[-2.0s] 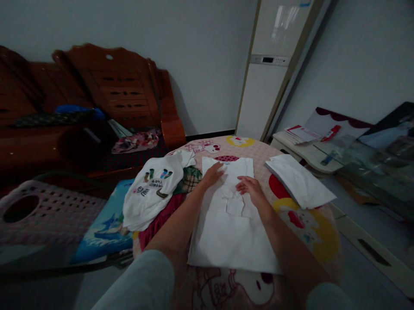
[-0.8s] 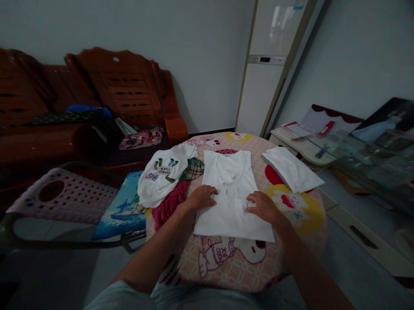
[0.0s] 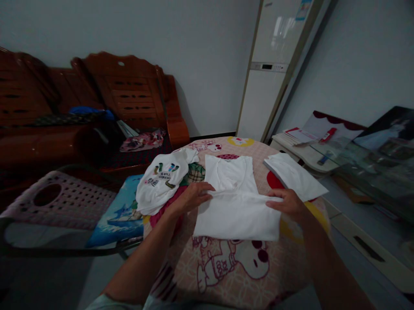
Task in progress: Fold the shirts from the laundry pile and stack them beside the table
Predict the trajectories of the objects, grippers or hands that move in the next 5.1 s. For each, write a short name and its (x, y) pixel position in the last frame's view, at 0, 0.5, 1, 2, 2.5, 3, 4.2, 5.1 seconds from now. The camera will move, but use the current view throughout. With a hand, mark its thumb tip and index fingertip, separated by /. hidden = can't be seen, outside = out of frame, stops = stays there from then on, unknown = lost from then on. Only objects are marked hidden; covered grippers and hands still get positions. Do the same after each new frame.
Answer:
plain white shirt: (235, 203) (231, 187) (232, 184) (231, 182) (232, 183) (231, 183) (231, 185) (232, 196)
left hand: (210, 196)/(215, 193) (209, 170)/(213, 167) (210, 164)/(213, 161) (198, 194)/(199, 190) (208, 203)/(206, 189) (206, 199)/(206, 191) (204, 201)/(200, 207) (207, 174)/(203, 169)
right hand: (267, 202)/(265, 201) (253, 171)/(249, 169) (251, 164)/(248, 162) (266, 197)/(264, 193) (261, 206)/(260, 196) (265, 200)/(262, 194) (259, 205)/(267, 209) (253, 169)/(256, 166)

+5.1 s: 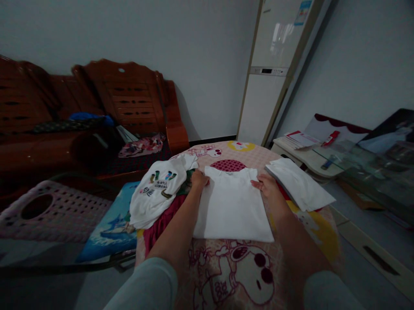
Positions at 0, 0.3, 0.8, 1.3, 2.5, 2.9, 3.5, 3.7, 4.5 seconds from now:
plain white shirt: (233, 204) (233, 204) (233, 202) (234, 216) (235, 214) (233, 212) (234, 214) (235, 215) (233, 213)
left hand: (207, 181)/(202, 175) (209, 178)/(209, 177) (212, 175)/(210, 174) (200, 205)/(204, 206) (204, 193)/(203, 189) (206, 192)/(204, 186) (229, 204)/(234, 193) (231, 211)/(236, 198) (205, 199)/(203, 197)
right hand: (254, 176)/(258, 172) (254, 175)/(256, 174) (262, 173)/(264, 174) (274, 206)/(270, 208) (260, 193)/(267, 201) (258, 194)/(262, 201) (246, 198)/(240, 191) (242, 201)/(239, 192) (258, 199)/(260, 196)

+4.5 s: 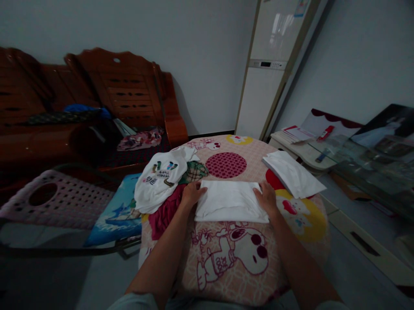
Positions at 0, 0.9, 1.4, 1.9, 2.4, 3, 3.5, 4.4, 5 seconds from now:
plain white shirt: (231, 201) (243, 195) (300, 167) (294, 173) stops
white T-shirt with colorful print: (161, 177) (161, 177) (161, 177) (161, 177) (161, 177) (157, 179) (157, 178) (198, 174) (225, 176)
left hand: (205, 189)/(203, 187) (218, 181)/(218, 181) (279, 141)/(281, 137) (248, 176)/(251, 169) (217, 170)/(218, 162) (179, 175)/(180, 167) (174, 167)/(175, 165) (224, 174)/(227, 169) (222, 188)/(223, 188)
right hand: (255, 189)/(256, 186) (269, 191)/(268, 190) (322, 178)/(320, 178) (318, 186)/(324, 182) (239, 174)/(239, 168) (236, 179)/(234, 177) (236, 178)/(234, 177) (232, 175)/(232, 174) (255, 169)/(256, 167)

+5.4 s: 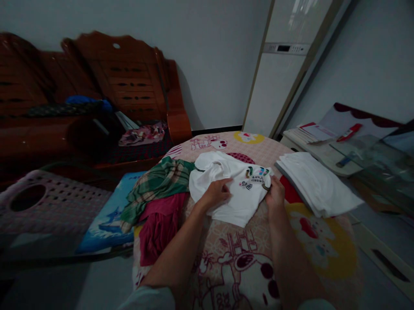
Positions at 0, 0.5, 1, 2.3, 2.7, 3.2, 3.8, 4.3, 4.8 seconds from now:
white T-shirt with colorful print: (232, 186) (231, 186) (232, 187) (230, 187) (229, 187) (233, 186) (236, 181) (243, 183) (229, 182)
left hand: (230, 196)/(234, 183) (225, 185)/(225, 172) (229, 182)/(232, 176) (240, 181)/(235, 182) (239, 181)/(234, 183) (210, 188)/(215, 182) (228, 185)/(226, 191) (237, 158)/(229, 169) (193, 152)/(191, 158)
right hand: (268, 175)/(269, 174) (258, 177)/(261, 172) (258, 178)/(258, 173) (250, 188)/(249, 180) (249, 188)/(248, 180) (269, 181)/(270, 175) (238, 206)/(250, 188) (273, 188)/(275, 180) (289, 182)/(287, 182)

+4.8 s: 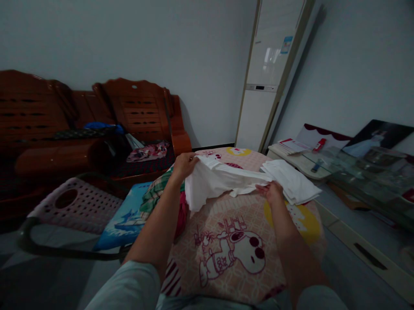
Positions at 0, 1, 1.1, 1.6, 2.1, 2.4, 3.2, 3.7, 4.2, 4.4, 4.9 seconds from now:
white T-shirt with colorful print: (223, 179) (228, 187) (229, 186) (247, 175) (229, 236) (230, 216) (230, 211) (230, 211) (229, 211) (228, 207) (231, 201)
green plaid garment: (157, 190) (157, 190) (157, 190) (157, 190) (157, 190) (157, 190) (167, 184) (168, 179) (165, 183) stops
left hand: (198, 157)/(197, 162) (204, 204)/(207, 196) (204, 200)/(207, 194) (192, 168)/(191, 166) (202, 189)/(201, 189) (205, 173)/(203, 171) (204, 175)/(207, 172) (188, 160)/(185, 156) (210, 197)/(214, 190) (204, 174)/(205, 173) (196, 158)/(195, 156)
right hand: (267, 179)/(266, 180) (257, 189)/(253, 187) (258, 189)/(255, 190) unknown

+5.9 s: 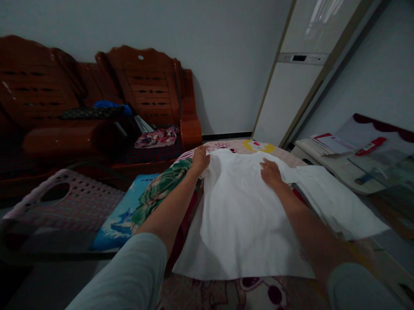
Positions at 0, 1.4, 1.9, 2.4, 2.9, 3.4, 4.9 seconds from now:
white T-shirt with colorful print: (245, 214) (256, 213) (255, 208) (253, 208) (249, 209) (258, 208) (260, 208)
left hand: (208, 156)/(208, 148) (205, 218)/(205, 201) (205, 184)/(203, 173) (205, 168)/(199, 156) (200, 162)/(198, 164) (222, 161)/(222, 163) (220, 203)/(218, 205)
right hand: (264, 170)/(259, 165) (189, 262)/(206, 219) (230, 237)/(234, 211) (218, 241)/(214, 223) (207, 250)/(201, 240) (240, 257)/(233, 243) (245, 244)/(241, 231)

